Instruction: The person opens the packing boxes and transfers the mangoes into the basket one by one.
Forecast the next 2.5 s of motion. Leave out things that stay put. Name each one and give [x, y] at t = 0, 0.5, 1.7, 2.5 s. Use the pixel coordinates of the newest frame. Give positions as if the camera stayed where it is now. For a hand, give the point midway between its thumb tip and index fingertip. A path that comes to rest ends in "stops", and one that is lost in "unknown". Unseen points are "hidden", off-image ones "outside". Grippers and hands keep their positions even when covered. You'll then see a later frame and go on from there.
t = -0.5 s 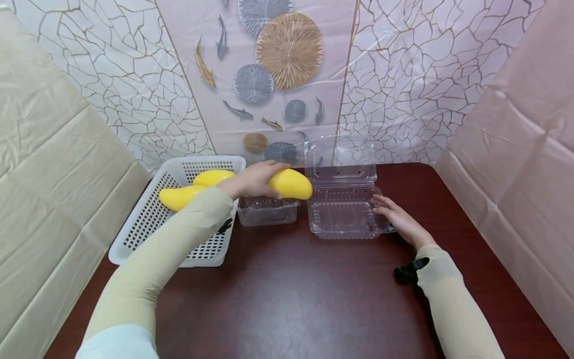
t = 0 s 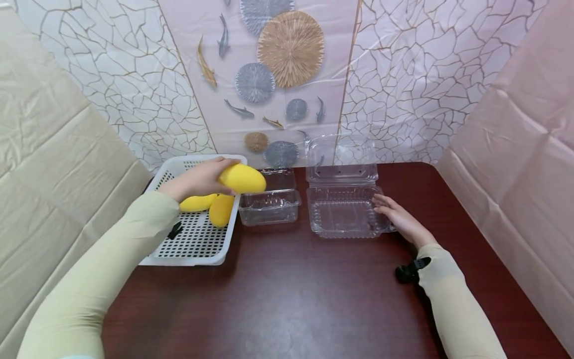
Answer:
large yellow mango: [242, 178] [196, 192] [193, 238] [196, 229]
left hand: [244, 177] [199, 188] [198, 232] [196, 214]

